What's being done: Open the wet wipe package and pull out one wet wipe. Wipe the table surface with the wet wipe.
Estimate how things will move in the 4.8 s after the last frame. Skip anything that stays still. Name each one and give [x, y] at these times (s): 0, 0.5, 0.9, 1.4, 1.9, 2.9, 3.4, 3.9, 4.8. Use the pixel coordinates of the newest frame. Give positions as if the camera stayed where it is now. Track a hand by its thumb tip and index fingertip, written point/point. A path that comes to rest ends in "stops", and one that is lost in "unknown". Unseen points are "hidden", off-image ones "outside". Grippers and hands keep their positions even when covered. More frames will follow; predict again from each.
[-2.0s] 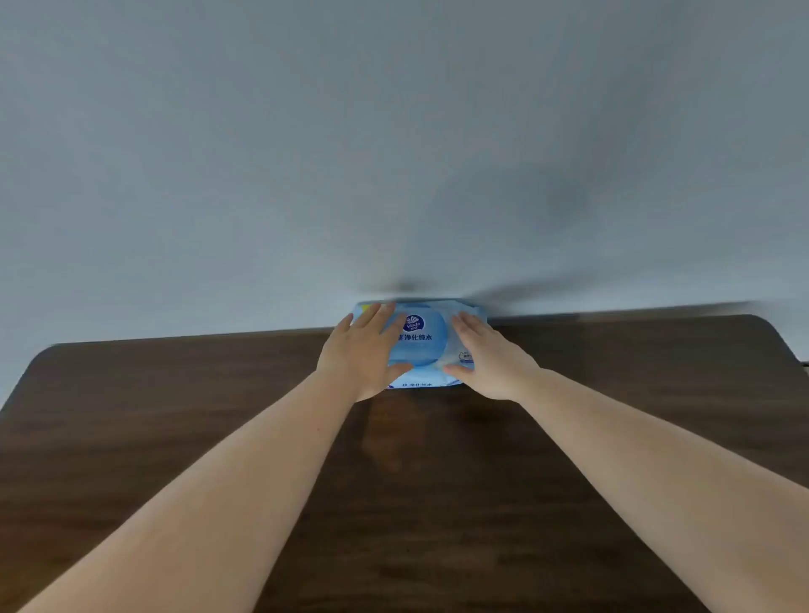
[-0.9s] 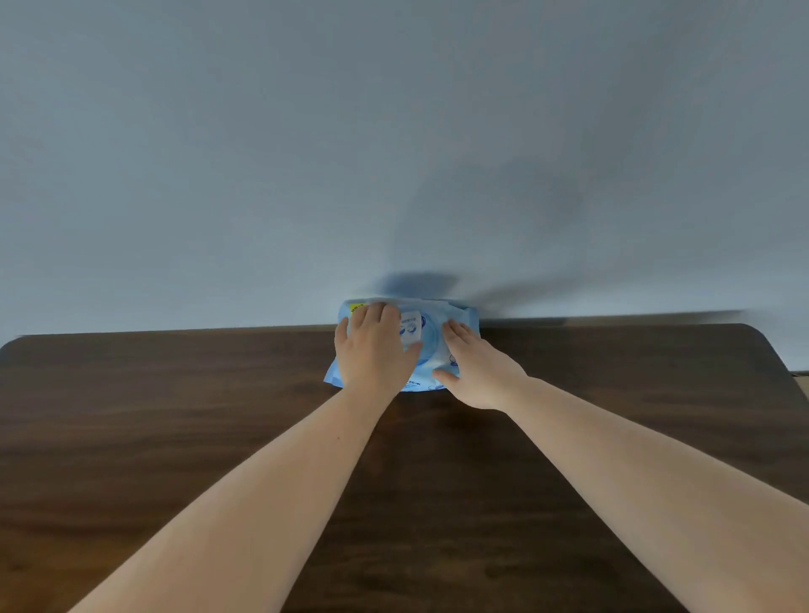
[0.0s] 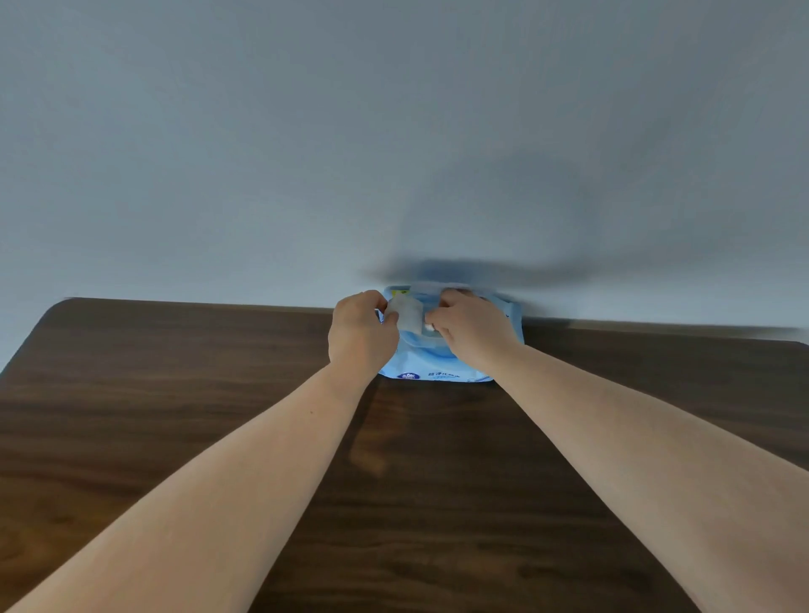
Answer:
white wet wipe: [431, 325] [440, 299] [365, 304] [249, 331] [206, 488] [30, 429] [85, 422] [366, 422] outside
left hand: [389, 305]/[386, 312] [414, 274]/[414, 292] [324, 322]/[318, 317] [194, 390]/[186, 374] [90, 505]/[78, 478] [53, 539]/outside [57, 541]/outside [254, 488]/[226, 432] [702, 509]/[664, 435]
right hand: [437, 321]/[430, 317] [454, 276]/[456, 274] [412, 278]/[412, 261] [265, 332]/[243, 300] [204, 476]/[191, 456] outside/[2, 409] [46, 441]/[60, 397] [337, 424]/[353, 382] outside

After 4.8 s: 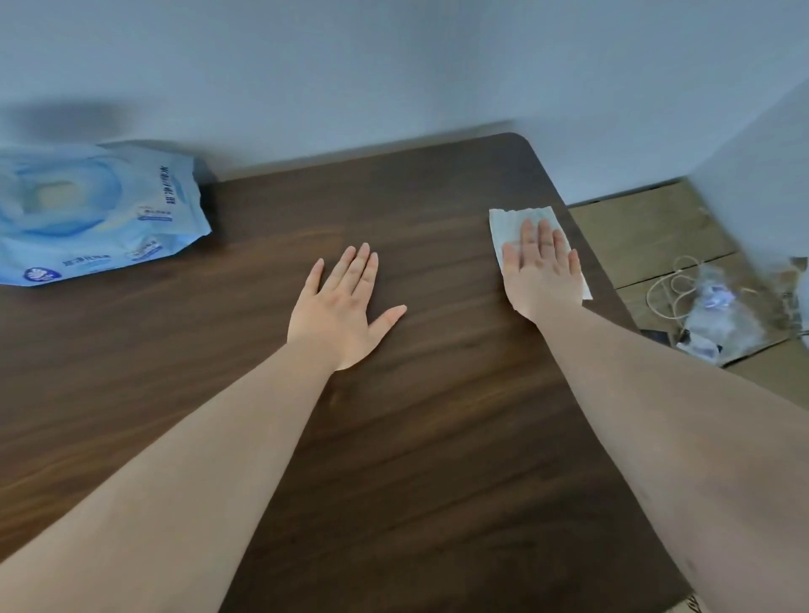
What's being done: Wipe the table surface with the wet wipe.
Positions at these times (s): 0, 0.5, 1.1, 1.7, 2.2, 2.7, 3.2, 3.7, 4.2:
white wet wipe: [537, 254] [428, 257] outside outside outside [207, 299] [511, 265] [536, 276] [311, 356]
left hand: [401, 303]/[371, 249] [328, 319]/[298, 267] outside outside outside [31, 423]/outside [391, 331]/[362, 273] [397, 330]/[365, 272] [108, 473]/[45, 403]
right hand: [513, 244]/[534, 218] [400, 257]/[419, 225] outside outside outside [170, 310]/[181, 264] [487, 259]/[505, 229] [510, 267]/[533, 237] [277, 365]/[292, 315]

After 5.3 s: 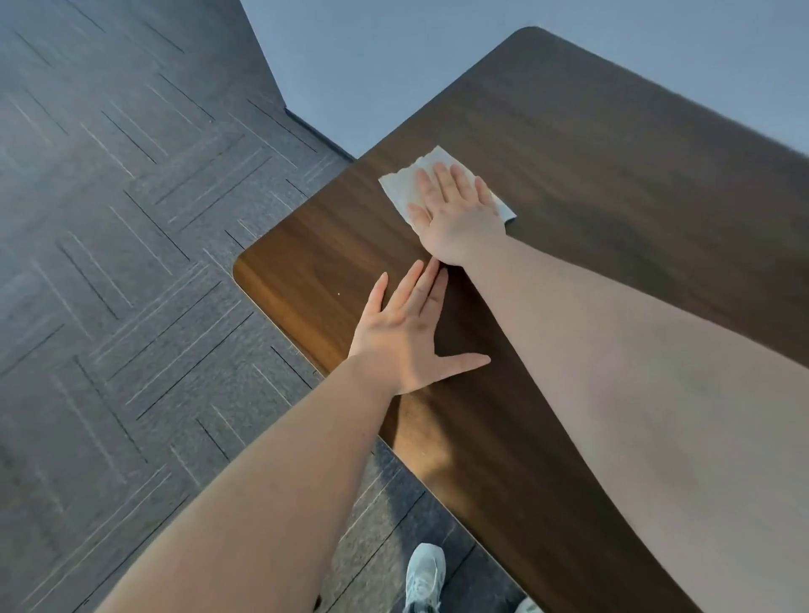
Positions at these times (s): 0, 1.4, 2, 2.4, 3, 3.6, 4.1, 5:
white wet wipe: [444, 198] outside outside outside [640, 253] [433, 185] [453, 267] outside
left hand: [487, 351]/[445, 262] outside outside outside [489, 332]/[439, 248] [475, 334]/[432, 253] [438, 346]/[361, 262] outside
right hand: [416, 200]/[424, 164] outside outside outside [610, 253]/[626, 216] [405, 186]/[416, 153] [422, 275]/[432, 233] outside

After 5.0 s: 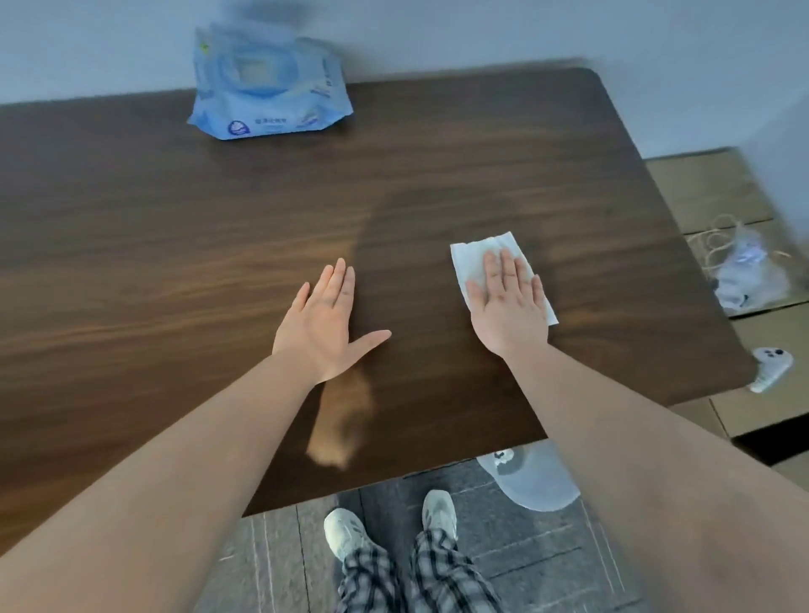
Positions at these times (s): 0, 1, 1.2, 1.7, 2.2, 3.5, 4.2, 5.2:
white wet wipe: [502, 282] [590, 277] [482, 277] [145, 325] outside [587, 293] [609, 312] outside
left hand: [387, 325]/[346, 262] [465, 336]/[420, 276] [378, 357]/[329, 297] [2, 485]/outside outside [480, 364]/[441, 291] [493, 358]/[454, 287] outside
right hand: [476, 281]/[494, 250] [566, 276]/[581, 246] [458, 285]/[469, 249] [109, 348]/[114, 301] outside [563, 291]/[576, 261] [586, 307]/[604, 279] outside

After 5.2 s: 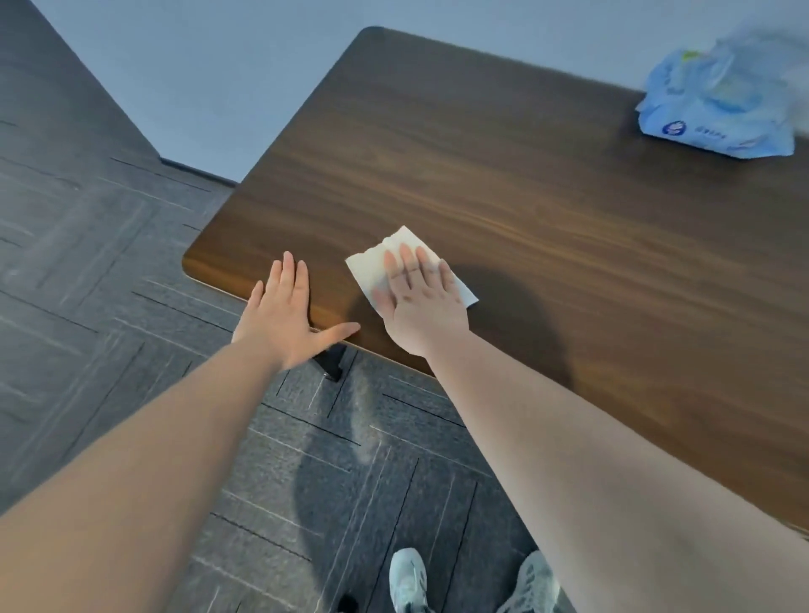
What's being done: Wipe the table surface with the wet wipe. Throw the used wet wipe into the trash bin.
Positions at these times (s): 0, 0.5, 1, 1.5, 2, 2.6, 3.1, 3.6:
white wet wipe: [408, 277] [345, 267] [529, 317] outside outside outside outside outside
left hand: [357, 324]/[300, 258] [354, 336]/[295, 256] [487, 342]/[445, 262] [782, 428]/[742, 335] outside outside outside outside
right hand: [380, 286]/[389, 248] [312, 282]/[314, 246] [500, 326]/[503, 284] outside outside outside outside outside

